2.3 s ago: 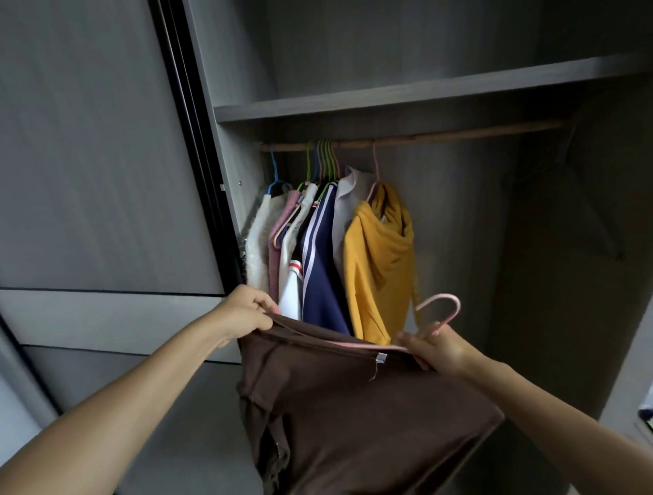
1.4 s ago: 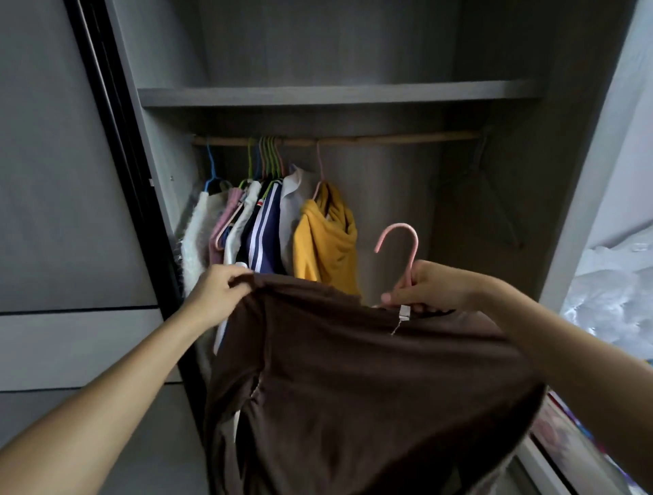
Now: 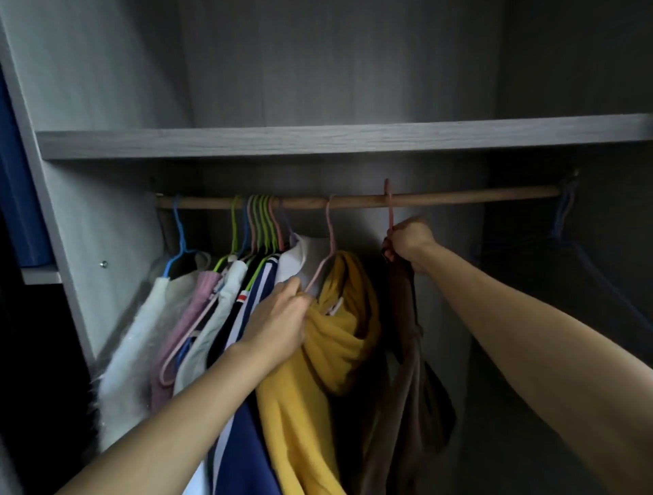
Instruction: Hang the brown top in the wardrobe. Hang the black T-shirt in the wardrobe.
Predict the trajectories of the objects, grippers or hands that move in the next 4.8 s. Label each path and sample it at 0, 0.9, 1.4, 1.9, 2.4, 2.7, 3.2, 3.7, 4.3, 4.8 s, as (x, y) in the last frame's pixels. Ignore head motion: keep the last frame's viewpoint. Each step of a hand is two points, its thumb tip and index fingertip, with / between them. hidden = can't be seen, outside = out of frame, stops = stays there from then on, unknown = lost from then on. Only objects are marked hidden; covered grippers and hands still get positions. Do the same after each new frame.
brown top: (400, 388) (479, 318) stops
left hand: (300, 313)/(310, 298) (549, 396)/(549, 391) unknown
right hand: (392, 235)/(389, 239) (627, 424)/(638, 443) unknown

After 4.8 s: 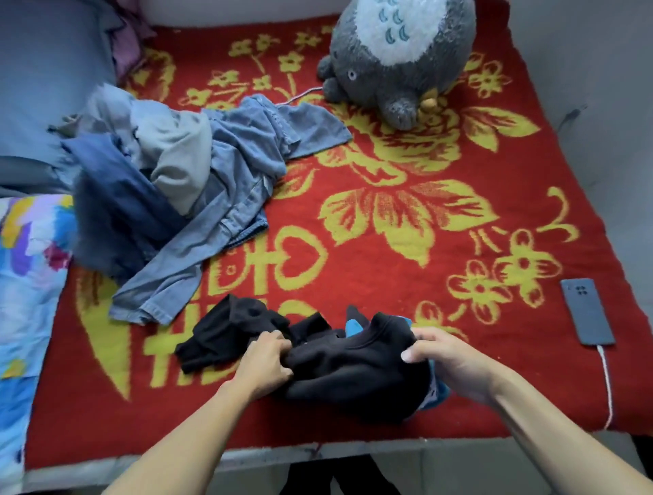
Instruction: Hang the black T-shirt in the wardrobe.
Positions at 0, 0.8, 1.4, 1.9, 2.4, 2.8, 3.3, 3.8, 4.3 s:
black T-shirt with blue sleeve: (342, 367) outside hidden hidden hidden hidden hidden hidden hidden

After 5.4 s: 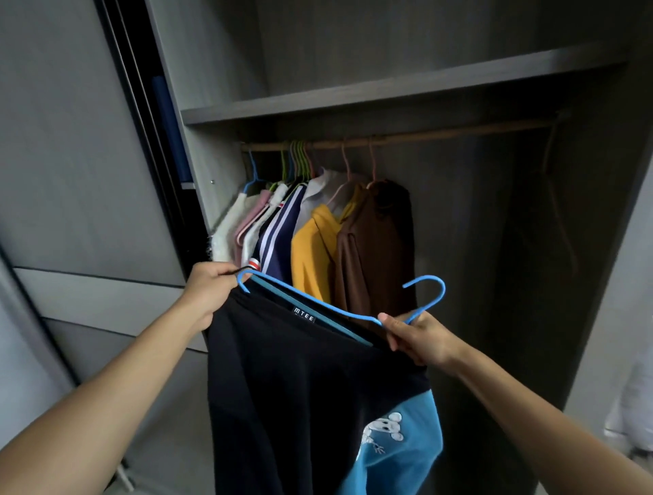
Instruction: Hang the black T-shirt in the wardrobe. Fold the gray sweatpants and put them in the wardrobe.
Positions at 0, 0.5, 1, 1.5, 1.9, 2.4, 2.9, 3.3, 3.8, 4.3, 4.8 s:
black T-shirt with blue sleeve: (311, 398) (363, 425) (393, 397) (471, 356) (411, 268) (361, 261) (365, 310) hidden hidden hidden hidden
blue hanger: (380, 320) (387, 297) (414, 251) (471, 223) (400, 162) (380, 169) (387, 184) hidden hidden hidden hidden
left hand: (254, 272)/(254, 273) (325, 299)/(310, 308) (330, 269)/(326, 271) (382, 240)/(378, 228) (345, 218)/(354, 195) (342, 213)/(348, 195) (433, 251)/(446, 246) outside outside outside outside
right hand: (378, 312)/(396, 347) (373, 292)/(387, 320) (461, 295)/(457, 294) (505, 259)/(502, 267) (428, 181)/(431, 183) (402, 198)/(405, 206) (491, 319)/(496, 318) outside unknown

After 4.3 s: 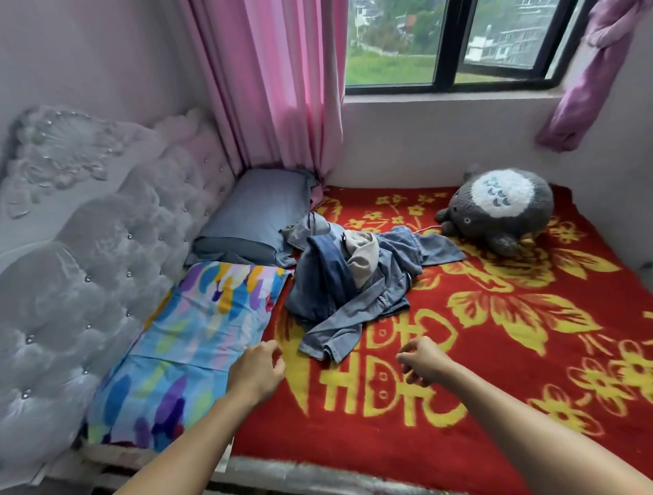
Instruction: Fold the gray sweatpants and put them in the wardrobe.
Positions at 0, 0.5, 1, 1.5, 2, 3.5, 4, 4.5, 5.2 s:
gray sweatpants: (361, 255) (361, 255) (358, 260) (381, 322) (379, 329) (375, 386) (367, 388) (361, 411) (354, 423)
left hand: (283, 355)/(283, 348) (304, 311)/(304, 311) (302, 327)/(303, 327) (350, 305)/(333, 294) (350, 350)/(361, 326) (346, 372)/(335, 366) (331, 427)/(322, 416) (304, 449)/(297, 441) (314, 458)/(294, 450)
right hand: (400, 357)/(401, 363) (369, 281)/(371, 284) (358, 275)/(364, 284) (403, 356)/(413, 363) (397, 348)/(396, 349) (391, 408)/(390, 409) (357, 345)/(345, 330) (353, 388)/(346, 374) (412, 402)/(415, 387)

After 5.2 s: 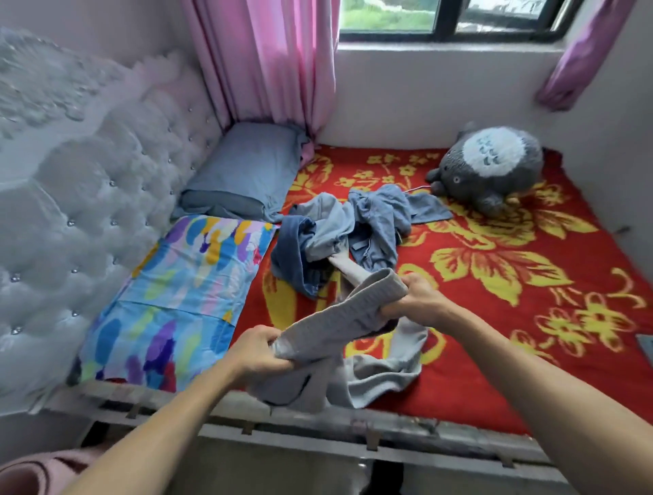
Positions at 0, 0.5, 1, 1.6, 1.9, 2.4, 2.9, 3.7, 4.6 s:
gray sweatpants: (332, 342) (493, 274) outside (559, 300) (476, 285) (487, 225) (501, 185) (445, 295) (470, 312)
left hand: (292, 365)/(274, 361) (444, 270)/(409, 248) outside (514, 203)/(533, 211) (469, 201)/(458, 231) (486, 158)/(490, 154) (432, 120)/(449, 106) (356, 304)/(348, 294) (474, 307)/(469, 297)
right hand: (384, 319)/(389, 309) (637, 148)/(650, 133) outside (552, 218)/(547, 217) (465, 251)/(444, 233) (495, 233)/(480, 218) (562, 221)/(565, 221) (470, 278)/(469, 272) (544, 282)/(552, 291)

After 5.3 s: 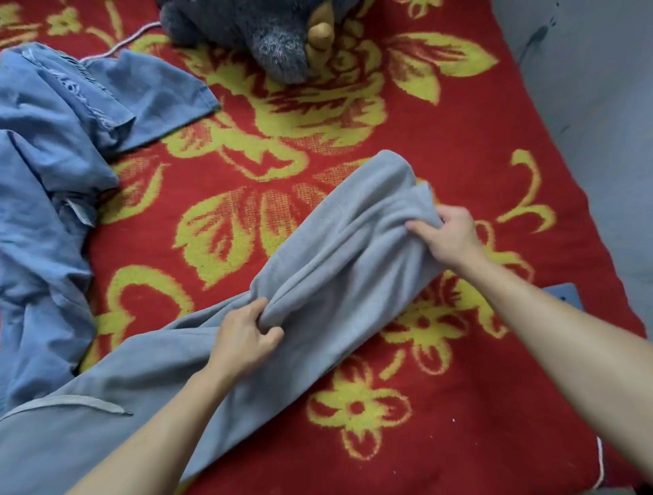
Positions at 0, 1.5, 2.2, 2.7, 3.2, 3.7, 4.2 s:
gray sweatpants: (291, 322) (44, 491) (105, 446) outside outside outside outside
left hand: (274, 328)/(261, 330) outside outside outside outside outside outside
right hand: (408, 222)/(426, 235) outside (202, 390)/(223, 370) outside outside/(23, 453) outside outside

